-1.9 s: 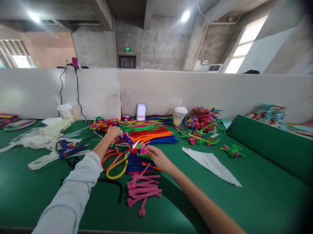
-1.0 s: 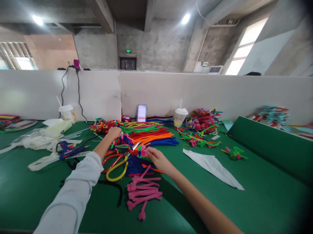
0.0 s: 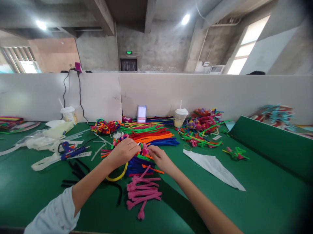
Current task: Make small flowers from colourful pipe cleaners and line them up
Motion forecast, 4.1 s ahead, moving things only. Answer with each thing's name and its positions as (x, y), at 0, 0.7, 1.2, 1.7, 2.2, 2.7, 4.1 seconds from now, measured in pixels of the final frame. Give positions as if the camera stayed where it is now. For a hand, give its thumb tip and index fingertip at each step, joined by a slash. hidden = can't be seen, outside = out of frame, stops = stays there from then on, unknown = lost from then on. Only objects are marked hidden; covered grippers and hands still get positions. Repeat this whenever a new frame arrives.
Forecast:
pink and green pipe cleaner flower: (143, 150) (143, 151) (144, 151) (144, 150) (144, 151) (144, 150) (173, 156)
left hand: (138, 150)/(139, 151) (139, 151)/(139, 152) (139, 152)/(143, 151) (139, 153)/(143, 151) (139, 153)/(143, 152) (139, 151)/(143, 151) (129, 144)/(132, 144)
right hand: (148, 150)/(145, 154) (148, 151)/(144, 153) (148, 150)/(145, 154) (148, 151)/(145, 153) (148, 151)/(145, 154) (148, 151)/(145, 154) (175, 152)/(171, 152)

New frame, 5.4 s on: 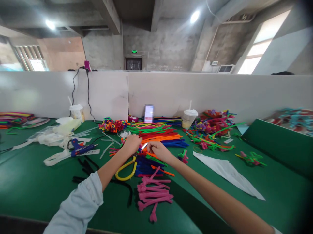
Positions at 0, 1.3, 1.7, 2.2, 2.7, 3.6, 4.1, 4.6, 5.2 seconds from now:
pink, purple and green pipe cleaner flower: (145, 149) (151, 146) (150, 147) (154, 147) (158, 145) (156, 149) (155, 152) stops
left hand: (138, 142)/(140, 143) (146, 151)/(147, 152) (147, 148)/(149, 143) (140, 145)/(143, 146) (118, 129)/(119, 129) (126, 132)/(126, 134) (113, 139)/(113, 141) stops
right hand: (154, 151)/(149, 152) (151, 144)/(151, 147) (150, 150)/(149, 151) (156, 148)/(157, 153) (160, 146)/(159, 151) (159, 150)/(160, 156) stops

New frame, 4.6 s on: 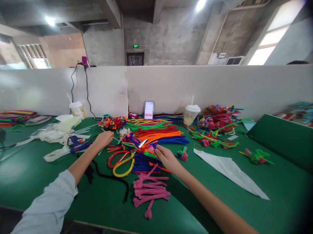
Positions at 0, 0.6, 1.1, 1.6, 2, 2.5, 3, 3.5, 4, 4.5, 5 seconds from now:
translucent glue stick: (102, 150) (102, 150) (102, 150) (102, 150) (102, 150) (102, 150) (102, 150) (102, 150) (106, 144) (103, 140) (102, 132)
left hand: (113, 137)/(112, 139) (112, 135)/(111, 138) (110, 139)/(109, 141) (110, 139)/(109, 141) (110, 139)/(109, 142) (109, 139)/(108, 142) (109, 143)/(110, 146) (106, 140)/(106, 141) (101, 147)/(100, 149) (100, 141)/(98, 144) (100, 133)/(98, 135)

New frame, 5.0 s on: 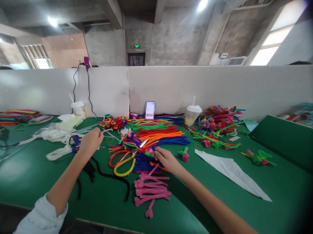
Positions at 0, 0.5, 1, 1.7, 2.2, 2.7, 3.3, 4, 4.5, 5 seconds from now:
translucent glue stick: (104, 131) (100, 118) (103, 130) (109, 135) (111, 137) (110, 134) (109, 129) (112, 135) (107, 133) (107, 133)
left hand: (101, 133)/(100, 135) (99, 120)/(97, 120) (104, 132)/(104, 132) (107, 133)/(108, 134) (109, 133)/(109, 135) (108, 130)/(108, 132) (106, 125)/(107, 125) (110, 130)/(110, 133) (100, 127)/(103, 124) (102, 139)/(101, 141)

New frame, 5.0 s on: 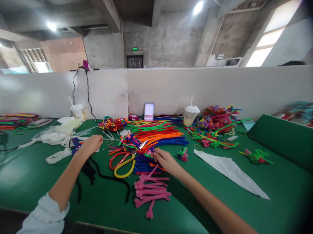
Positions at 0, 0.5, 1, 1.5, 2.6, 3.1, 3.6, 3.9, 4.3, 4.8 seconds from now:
pink, purple and green pipe cleaner flower: (149, 153) (149, 152) (149, 152) (150, 152) (150, 153) (150, 153) (150, 153) (150, 152) (141, 152) (140, 158)
blue hot glue gun: (76, 150) (76, 150) (76, 150) (76, 150) (82, 148) (85, 146) (87, 148) (90, 151) (103, 163) (116, 165)
left hand: (101, 141)/(101, 144) (104, 143)/(103, 147) (142, 161)/(141, 163) (116, 135)/(118, 136) (75, 140)/(85, 141) (74, 140)/(83, 138) (74, 142)/(83, 139) (79, 146)/(87, 143) (92, 154)/(103, 154) (106, 156)/(116, 157)
right hand: (154, 153)/(153, 159) (154, 152)/(154, 159) (154, 152)/(153, 159) (154, 151)/(154, 158) (154, 153)/(153, 158) (153, 153)/(153, 158) (153, 153)/(153, 159) (153, 151)/(154, 157) (145, 152)/(143, 154) (144, 154)/(145, 156)

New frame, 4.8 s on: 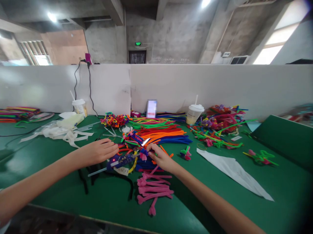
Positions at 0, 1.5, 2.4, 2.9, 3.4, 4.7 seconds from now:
pink, purple and green pipe cleaner flower: (143, 155) (143, 156) (143, 156) (148, 151) (150, 152) (156, 151)
blue hot glue gun: (120, 162) (123, 163) (123, 164) (102, 146) hidden (91, 146)
left hand: (109, 152)/(118, 153) (113, 154)/(120, 155) (115, 155)/(119, 156) (89, 141)/(99, 141) unknown
right hand: (148, 152)/(148, 153) (148, 152)/(148, 154) (147, 153)/(147, 155) (153, 148)/(153, 151) (154, 149)/(154, 151) (162, 148)/(162, 151)

